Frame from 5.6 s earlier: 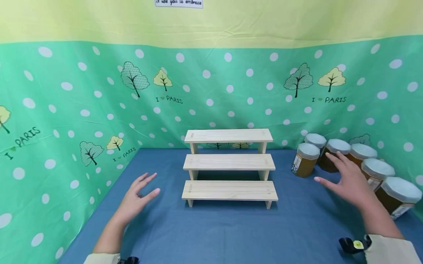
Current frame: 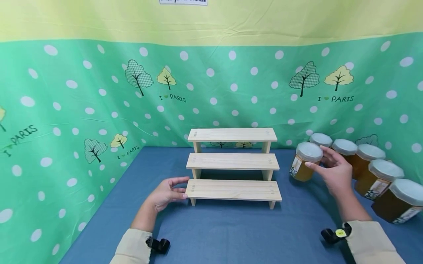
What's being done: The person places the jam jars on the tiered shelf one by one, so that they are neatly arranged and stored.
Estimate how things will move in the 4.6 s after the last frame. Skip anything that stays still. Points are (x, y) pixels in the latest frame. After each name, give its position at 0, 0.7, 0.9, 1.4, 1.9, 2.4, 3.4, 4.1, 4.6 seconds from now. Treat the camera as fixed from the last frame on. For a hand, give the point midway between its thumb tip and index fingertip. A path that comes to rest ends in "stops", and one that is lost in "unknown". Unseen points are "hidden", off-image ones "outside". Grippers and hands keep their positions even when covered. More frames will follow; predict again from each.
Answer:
amber jam jar with white lid: (305, 162) (306, 158) (306, 156) (302, 152) (300, 148) (293, 144) (275, 143) (259, 137) (249, 133)
right hand: (315, 155) (315, 151) (316, 149) (314, 144) (311, 137) (304, 134) (284, 133) (267, 126) (255, 121)

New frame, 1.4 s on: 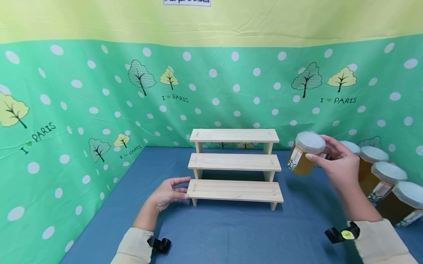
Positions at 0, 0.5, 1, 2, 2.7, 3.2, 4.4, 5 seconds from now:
amber jam jar with white lid: (305, 153) (302, 149) (296, 145) (278, 144) (261, 138) (251, 134) (224, 132) (216, 128)
right hand: (316, 145) (313, 138) (306, 135) (287, 134) (269, 127) (257, 122) (225, 119) (218, 115)

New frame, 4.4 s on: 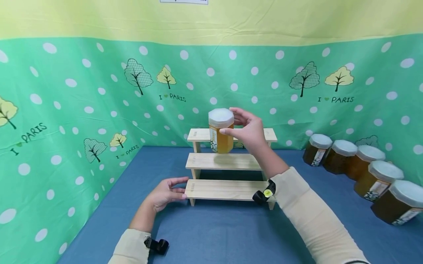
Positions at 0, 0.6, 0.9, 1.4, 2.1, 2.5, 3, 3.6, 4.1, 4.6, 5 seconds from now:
amber jam jar with white lid: (221, 131) (214, 128) (213, 126) (210, 123) (207, 120) stops
right hand: (223, 118) (215, 115) (213, 112) (210, 109) (208, 106) (208, 106) (216, 113) (218, 122) (226, 126) (235, 131) (242, 136)

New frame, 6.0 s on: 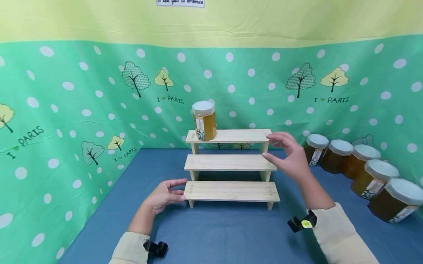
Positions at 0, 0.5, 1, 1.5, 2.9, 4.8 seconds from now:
right hand: (265, 147) (279, 155) (293, 161) (311, 165) (378, 168) unknown

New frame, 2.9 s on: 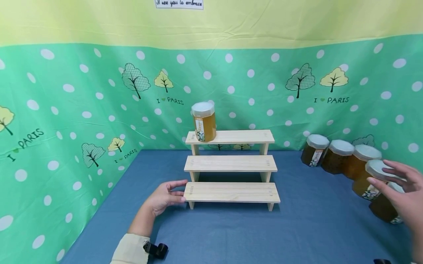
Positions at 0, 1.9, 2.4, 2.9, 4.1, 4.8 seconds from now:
dark brown jam jar with white lid: (396, 202) hidden hidden hidden (345, 185) (329, 178)

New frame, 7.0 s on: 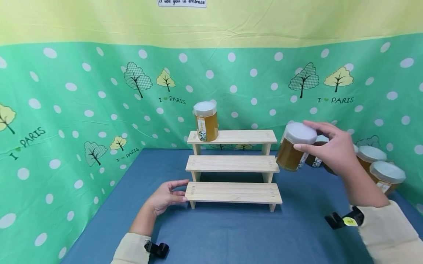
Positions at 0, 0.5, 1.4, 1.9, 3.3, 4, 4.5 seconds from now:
dark brown jam jar with white lid: (295, 147) (286, 141) (270, 130) (263, 127) (255, 121) stops
right hand: (300, 133) (289, 128) (271, 116) (264, 112) (255, 106) (263, 109) (270, 115)

